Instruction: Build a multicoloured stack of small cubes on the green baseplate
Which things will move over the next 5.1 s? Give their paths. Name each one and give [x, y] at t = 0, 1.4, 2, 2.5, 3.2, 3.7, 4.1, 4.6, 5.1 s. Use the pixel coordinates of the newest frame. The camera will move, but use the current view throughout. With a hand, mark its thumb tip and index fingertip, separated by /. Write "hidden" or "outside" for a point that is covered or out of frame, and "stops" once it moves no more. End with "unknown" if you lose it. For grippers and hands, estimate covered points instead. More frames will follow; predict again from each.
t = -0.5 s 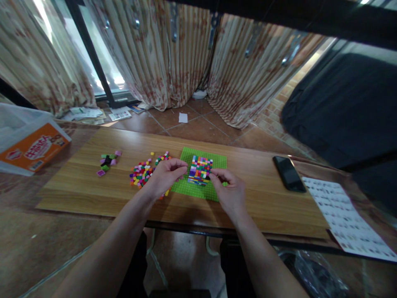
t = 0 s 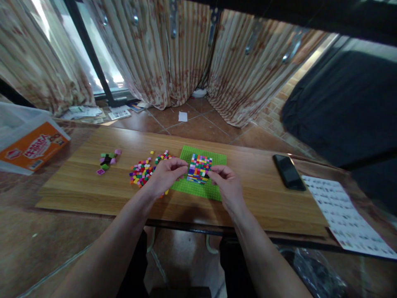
small dark green cube: hidden hidden [185, 180] [185, 180] [186, 176] [187, 168] [200, 179] [227, 166] [219, 172]
left hand: [191, 169]/[190, 169] [193, 177]/[194, 176] [169, 185]/[172, 182] [164, 192]/[171, 193] [184, 180]/[185, 180] [188, 169]/[188, 171] [202, 181]/[203, 172] [198, 168]/[199, 167] [196, 169]/[195, 168]
right hand: [208, 172]/[212, 170] [216, 164]/[214, 169] [228, 164]/[225, 165] [225, 164]/[223, 165] [224, 167]/[219, 168] [223, 168]/[218, 168] [202, 184]/[197, 176] [228, 170]/[227, 168] [221, 175]/[218, 174]

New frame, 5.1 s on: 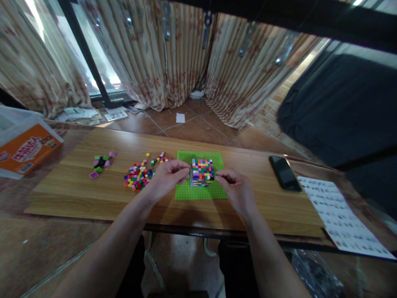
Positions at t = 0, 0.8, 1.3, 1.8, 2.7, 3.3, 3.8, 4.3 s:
left hand: [191, 171]/[191, 170] [191, 173]/[191, 173] [191, 173]/[191, 173] [191, 174]/[191, 175] [194, 176]/[193, 177] [156, 164]/[159, 164] [163, 172]/[167, 170] [162, 169]/[166, 168]
right hand: [217, 177]/[214, 176] [215, 175]/[214, 174] [215, 177]/[213, 177] [216, 175]/[213, 176] [212, 174]/[215, 174] [224, 167]/[224, 174] [219, 169]/[219, 175] [217, 168]/[218, 175]

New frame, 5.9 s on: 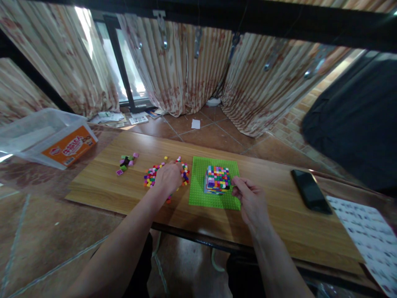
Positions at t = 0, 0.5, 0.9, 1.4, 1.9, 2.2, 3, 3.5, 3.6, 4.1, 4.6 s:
small purple cube: hidden [203, 176] [214, 186] [237, 182] [232, 185] [228, 186] [226, 185] [226, 186] [225, 187] hidden hidden
left hand: [179, 172]/[180, 174] [204, 178]/[205, 172] [213, 187]/[217, 178] [211, 174]/[212, 173] [209, 175]/[208, 174] [210, 177]/[209, 176] [210, 180]/[209, 180] stops
right hand: [234, 178]/[233, 184] [230, 181]/[228, 182] [217, 191]/[211, 184] [237, 186]/[236, 183] [233, 189]/[232, 188] [230, 188]/[229, 187] [228, 188]/[225, 187] [226, 187]/[230, 187] [226, 187]/[230, 187] [226, 185]/[232, 185] [234, 182]/[238, 184]

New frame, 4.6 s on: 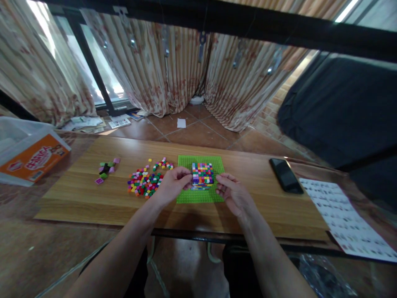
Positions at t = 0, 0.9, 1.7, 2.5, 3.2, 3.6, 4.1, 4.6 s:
small red cube: hidden hidden hidden hidden [201, 180] [198, 191] [207, 187] [216, 178]
left hand: [194, 177]/[192, 179] [176, 177]/[178, 180] [176, 180]/[178, 182] [173, 182]/[175, 184] [197, 187]/[198, 185] [199, 195]/[200, 188] [201, 187]/[200, 185] [196, 177]/[194, 177]
right hand: [217, 177]/[221, 179] [212, 180]/[215, 176] [208, 178]/[213, 177] [227, 171]/[228, 173] [206, 189]/[203, 186] [200, 200]/[194, 196] [210, 190]/[206, 189] [214, 181]/[214, 179]

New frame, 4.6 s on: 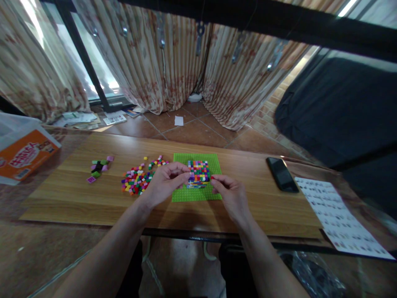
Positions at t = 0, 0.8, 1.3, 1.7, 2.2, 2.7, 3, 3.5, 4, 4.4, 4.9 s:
left hand: [192, 176]/[190, 176] [192, 176]/[190, 176] [192, 176]/[190, 178] [191, 176]/[190, 178] [190, 177]/[190, 179] [191, 177]/[190, 178] [190, 176]/[190, 178] [191, 177]/[190, 179] [180, 166]/[181, 163] [198, 174]/[189, 161] [192, 170]/[191, 161]
right hand: [211, 180]/[211, 178] [212, 180]/[209, 179] [211, 180]/[208, 179] [211, 180]/[208, 180] [210, 180]/[208, 180] [214, 177]/[209, 184] [211, 174]/[207, 179] [210, 175]/[206, 179] [221, 169]/[214, 166] [206, 170]/[205, 161] [217, 171]/[212, 164]

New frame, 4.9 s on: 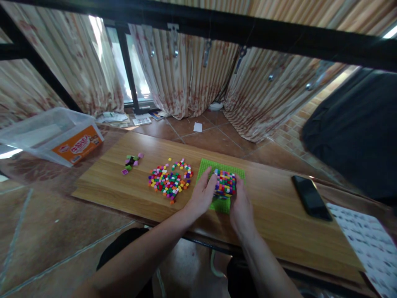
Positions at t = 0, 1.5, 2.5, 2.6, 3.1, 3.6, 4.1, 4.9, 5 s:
left hand: [214, 176]/[213, 168] [175, 183]/[168, 167] [181, 173]/[181, 172] [178, 176]/[179, 176] [178, 164]/[175, 161] [168, 168]/[173, 168] [162, 162]/[166, 162] [174, 164]/[178, 163] [177, 163]/[181, 161]
right hand: [240, 181]/[234, 173] [264, 178]/[246, 178] [257, 179]/[245, 180] [257, 180]/[245, 181] [254, 181]/[246, 180] [196, 196]/[188, 192] [177, 193]/[173, 188] [179, 191]/[175, 193] [179, 189]/[174, 188]

